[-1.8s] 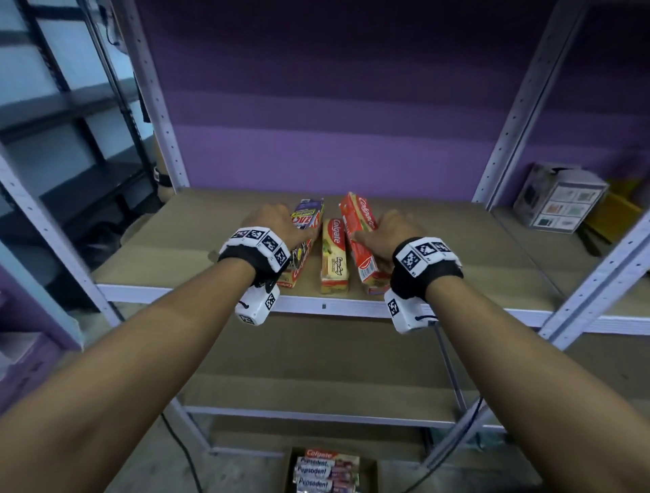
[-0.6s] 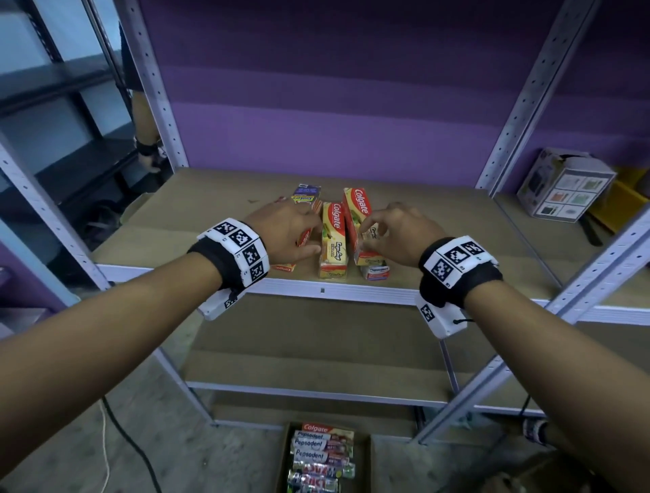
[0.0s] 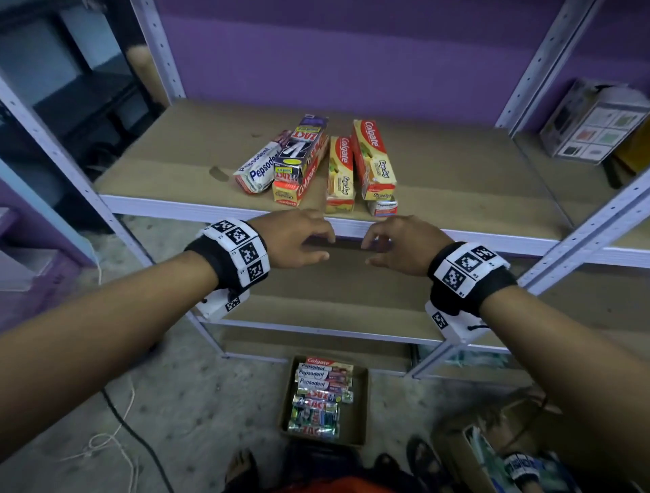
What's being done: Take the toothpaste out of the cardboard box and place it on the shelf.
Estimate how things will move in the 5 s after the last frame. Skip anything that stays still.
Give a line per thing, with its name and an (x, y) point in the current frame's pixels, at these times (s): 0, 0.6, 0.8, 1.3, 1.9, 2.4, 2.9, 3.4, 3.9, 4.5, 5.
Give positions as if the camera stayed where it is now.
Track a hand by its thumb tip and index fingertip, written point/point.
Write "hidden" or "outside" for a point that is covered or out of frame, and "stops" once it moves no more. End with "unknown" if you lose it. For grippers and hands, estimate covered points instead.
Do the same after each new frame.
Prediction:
white and red Pepsodent pack: (322, 372) (322, 372) (322, 372) (322, 372) (322, 372) (318, 369) (329, 368) (339, 367) (344, 369) stops
left hand: (328, 256)/(332, 242) (312, 346)/(312, 343) (308, 378)/(308, 377) (301, 396)/(299, 395) (302, 374)/(300, 370) (308, 363)/(306, 360) (309, 360)/(311, 360) (313, 368)/(315, 359) (314, 374)/(313, 362) (310, 364)/(304, 360) (314, 364)/(305, 363)
right hand: (366, 262)/(365, 249) (351, 357)/(355, 355) (344, 384)/(346, 385) (341, 404)/(340, 404) (335, 382)/(335, 373) (328, 378)/(330, 363) (344, 376)/(341, 372) (352, 384)/(353, 376) (356, 389)/(357, 382) stops

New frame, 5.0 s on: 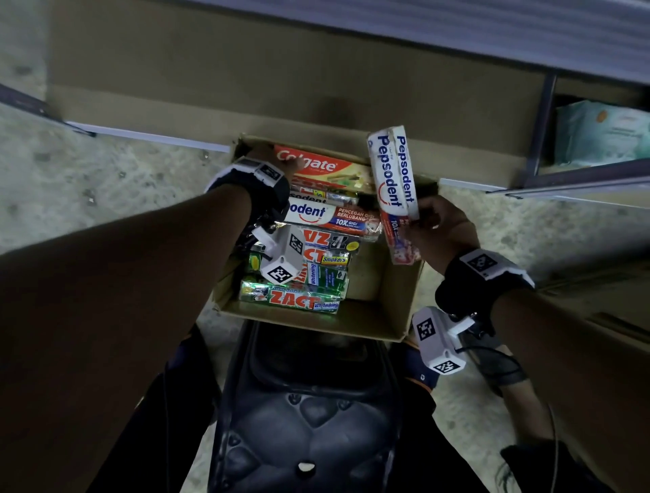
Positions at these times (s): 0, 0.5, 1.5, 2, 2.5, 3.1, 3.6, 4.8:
white and red Pepsodent pack: (395, 192) (387, 220) (355, 265) (344, 262) (338, 256) (342, 257) (362, 287) hidden
red and yellow Colgate box: (323, 169) (316, 177) (242, 252) (276, 257) (279, 254) (278, 254) (263, 289) hidden
left hand: (297, 162)/(276, 157) (302, 174)/(270, 161) (243, 215)/(227, 175) (289, 215)/(277, 191) (290, 254)/(272, 226) (283, 271)/(270, 247) (272, 310)/(262, 275) unknown
right hand: (401, 228)/(409, 210) (391, 256)/(399, 239) (352, 293)/(367, 282) (334, 294)/(361, 284) (330, 282)/(350, 269) (329, 282)/(343, 257) (345, 314)/(360, 276) unknown

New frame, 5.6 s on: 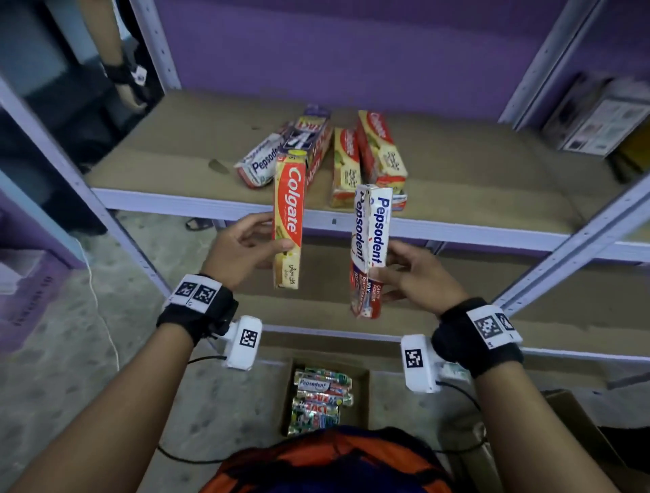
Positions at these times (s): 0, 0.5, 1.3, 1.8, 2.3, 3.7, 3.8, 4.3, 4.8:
white and red Pepsodent pack: (370, 249) (371, 140) (342, 144) (340, 141) (342, 136) hidden hidden hidden hidden
red and yellow Colgate box: (289, 219) (264, 118) (279, 127) (284, 109) (246, 105) hidden hidden hidden hidden
left hand: (291, 243)/(280, 219) (268, 121)/(249, 118) (292, 124)/(267, 118) (291, 125)/(280, 114) (305, 159)/(296, 152) (307, 378)/(307, 380) (306, 384)/(306, 386) (306, 399)/(301, 397) (307, 394)/(293, 385)
right hand: (371, 272)/(366, 252) (368, 148)/(367, 151) (332, 133)/(347, 115) (346, 128)/(340, 133) (369, 163)/(363, 159) (352, 392)/(354, 397) (351, 400)/(352, 405) (337, 405)/(336, 406) (332, 388)/(332, 375)

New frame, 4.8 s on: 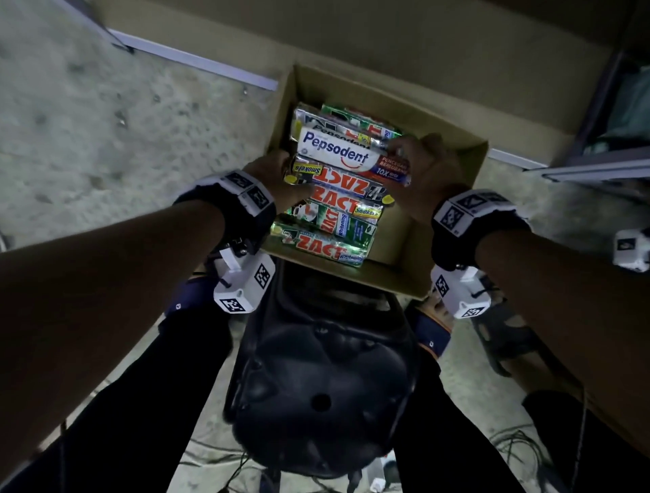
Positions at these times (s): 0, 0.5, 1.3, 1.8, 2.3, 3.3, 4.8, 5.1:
white and red Pepsodent pack: (350, 157) (350, 153) (413, 163) (425, 188) (419, 238) (377, 228) (485, 307) hidden
Zact Smokers toothpaste box: (340, 181) (340, 182) (349, 183) (353, 196) (324, 211) (327, 221) (323, 254) (314, 318)
left hand: (318, 183)/(287, 152) (314, 186)/(297, 151) (314, 188)/(307, 163) (331, 212)/(305, 203) (304, 240)/(290, 241) (333, 241)/(307, 250) (328, 289)/(324, 248) (302, 419)/(310, 316)
right hand: (383, 183)/(391, 150) (377, 184)/(383, 162) (414, 199)/(424, 179) (414, 226)/(429, 203) (392, 267)/(409, 256) (365, 252)/(369, 250) (412, 279)/(414, 270) (541, 389)/(521, 327)

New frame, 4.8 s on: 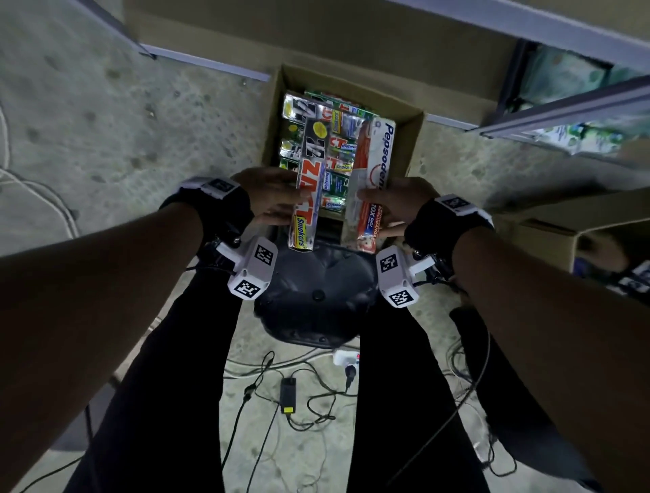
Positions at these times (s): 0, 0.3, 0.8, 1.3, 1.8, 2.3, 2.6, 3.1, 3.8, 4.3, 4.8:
white and red Pepsodent pack: (370, 184) (397, 184) (518, 208) hidden hidden hidden hidden hidden hidden hidden hidden
Zact Smokers toothpaste box: (309, 184) (303, 187) (291, 176) hidden hidden hidden hidden hidden hidden hidden hidden
left hand: (311, 197)/(310, 183) (300, 213)/(301, 191) (265, 273)/(266, 162) unknown
right hand: (358, 194)/(362, 192) (381, 204)/(386, 192) (495, 280)/(491, 223) unknown

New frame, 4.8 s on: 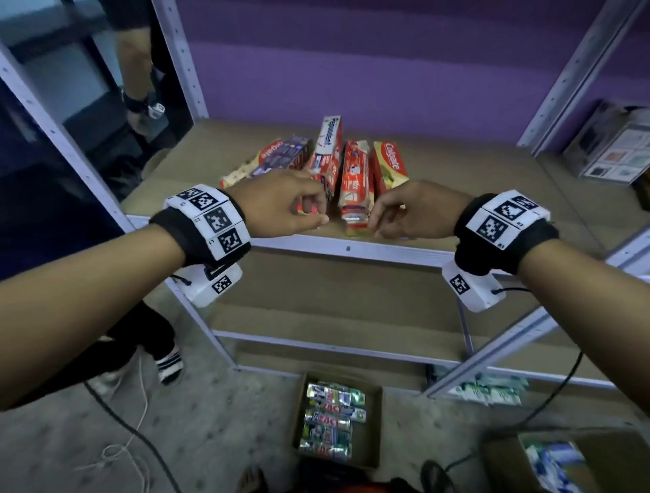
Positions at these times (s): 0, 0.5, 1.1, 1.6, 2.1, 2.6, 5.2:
silver Zact Smokers toothpaste box: (329, 394) (329, 394) (329, 394) (329, 394) (329, 394) (327, 391) (339, 411)
left hand: (325, 220)/(321, 215) (333, 321)/(331, 317) (320, 417)/(319, 420) (312, 428)/(310, 430) (316, 420)/(313, 417) (323, 414)/(319, 411) (317, 438)/(314, 437)
right hand: (379, 234)/(373, 231) (382, 327)/(379, 328) (372, 423)/(374, 430) (351, 432)/(351, 429) (348, 420)/(350, 413) (342, 404)/(344, 389) (347, 444)/(348, 448)

